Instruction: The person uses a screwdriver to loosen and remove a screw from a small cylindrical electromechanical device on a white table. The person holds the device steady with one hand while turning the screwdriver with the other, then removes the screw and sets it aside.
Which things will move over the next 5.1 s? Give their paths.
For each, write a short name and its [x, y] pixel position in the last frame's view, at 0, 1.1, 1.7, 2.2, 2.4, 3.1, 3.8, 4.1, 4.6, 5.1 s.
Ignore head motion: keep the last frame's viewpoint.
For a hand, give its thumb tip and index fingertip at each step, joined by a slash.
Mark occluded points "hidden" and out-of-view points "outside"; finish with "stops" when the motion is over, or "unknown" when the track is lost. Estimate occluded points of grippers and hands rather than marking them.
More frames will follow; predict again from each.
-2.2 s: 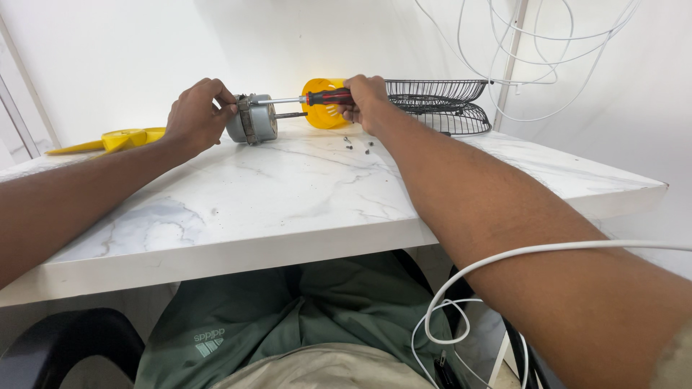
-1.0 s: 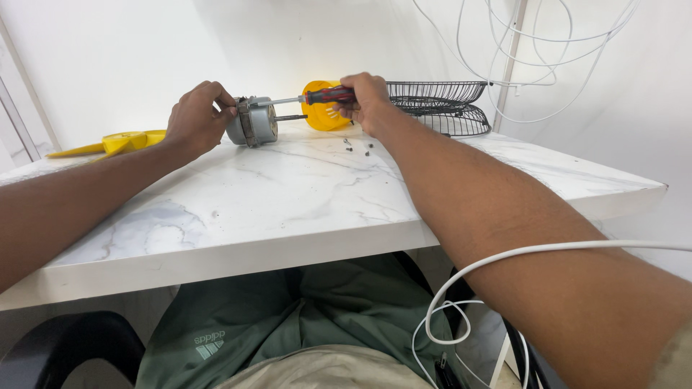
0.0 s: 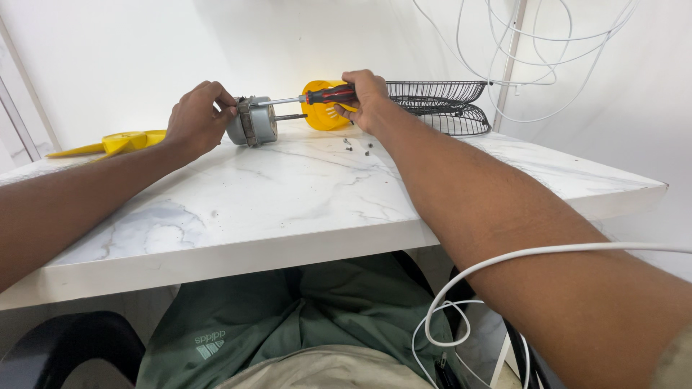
right hand: [345, 74]/[344, 82] [345, 84]/[342, 91] [347, 76]/[346, 90] [344, 83]/[341, 97] [342, 80]/[339, 88] [338, 83]/[342, 104] [336, 84]/[333, 94] [342, 84]/[337, 91] [342, 86]/[336, 93] [340, 82]/[342, 100]

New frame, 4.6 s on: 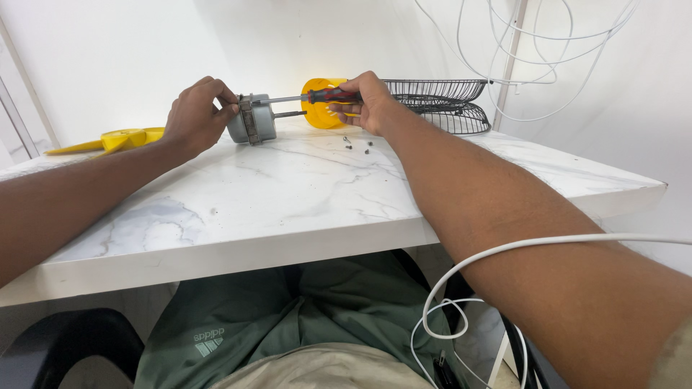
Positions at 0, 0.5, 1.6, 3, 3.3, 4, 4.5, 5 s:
right hand: [343, 82]/[337, 89] [341, 78]/[343, 96] [339, 83]/[337, 91] [337, 79]/[343, 104] [334, 79]/[334, 91] [342, 85]/[339, 99] [347, 87]/[341, 93] [343, 81]/[337, 90]

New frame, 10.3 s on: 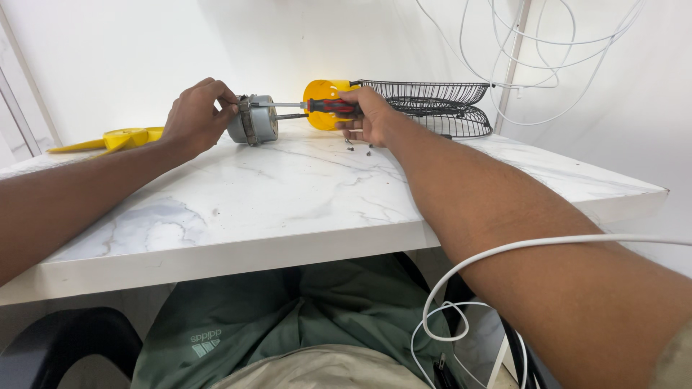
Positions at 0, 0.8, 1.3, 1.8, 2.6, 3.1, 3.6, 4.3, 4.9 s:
right hand: [341, 94]/[340, 104] [343, 91]/[341, 99] [343, 84]/[339, 109] [347, 86]/[345, 106] [349, 84]/[343, 108] [347, 84]/[345, 101] [345, 76]/[340, 91] [345, 77]/[345, 96] [344, 90]/[344, 110]

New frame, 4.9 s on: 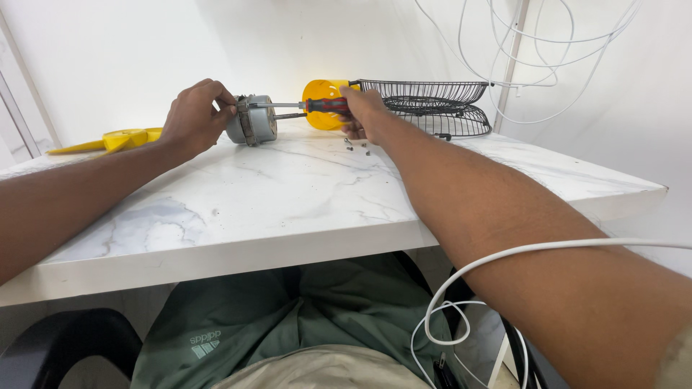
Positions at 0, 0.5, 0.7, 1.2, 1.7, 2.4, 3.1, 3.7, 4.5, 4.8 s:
red and black screwdriver: [316, 105] [315, 105] [314, 90] [315, 99] [314, 98] [316, 104] [315, 97] [315, 102] stops
right hand: [342, 90]/[343, 110] [346, 86]/[347, 106] [341, 66]/[343, 79] [342, 84]/[340, 95] [340, 82]/[338, 86] [343, 91]/[341, 92] [344, 78]/[344, 87] [332, 84]/[339, 101] [338, 83]/[336, 89] [339, 88]/[336, 98]

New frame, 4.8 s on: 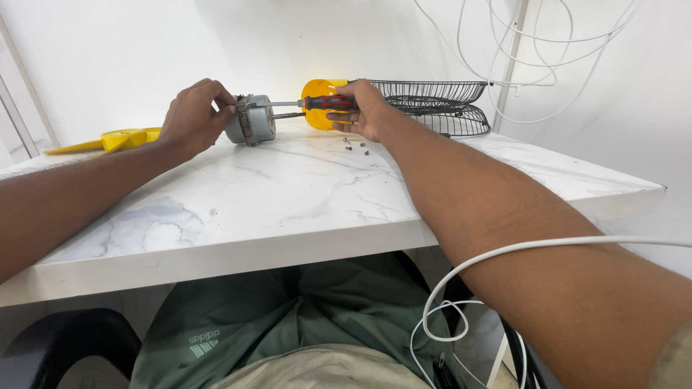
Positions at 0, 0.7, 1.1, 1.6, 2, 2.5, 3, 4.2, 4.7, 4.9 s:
right hand: [339, 86]/[336, 96] [335, 85]/[340, 108] [335, 83]/[335, 104] [338, 85]/[339, 108] [334, 91]/[338, 105] [338, 75]/[344, 106] [336, 86]/[342, 110] [333, 92]/[336, 94] [331, 94]/[333, 101] [332, 87]/[339, 110]

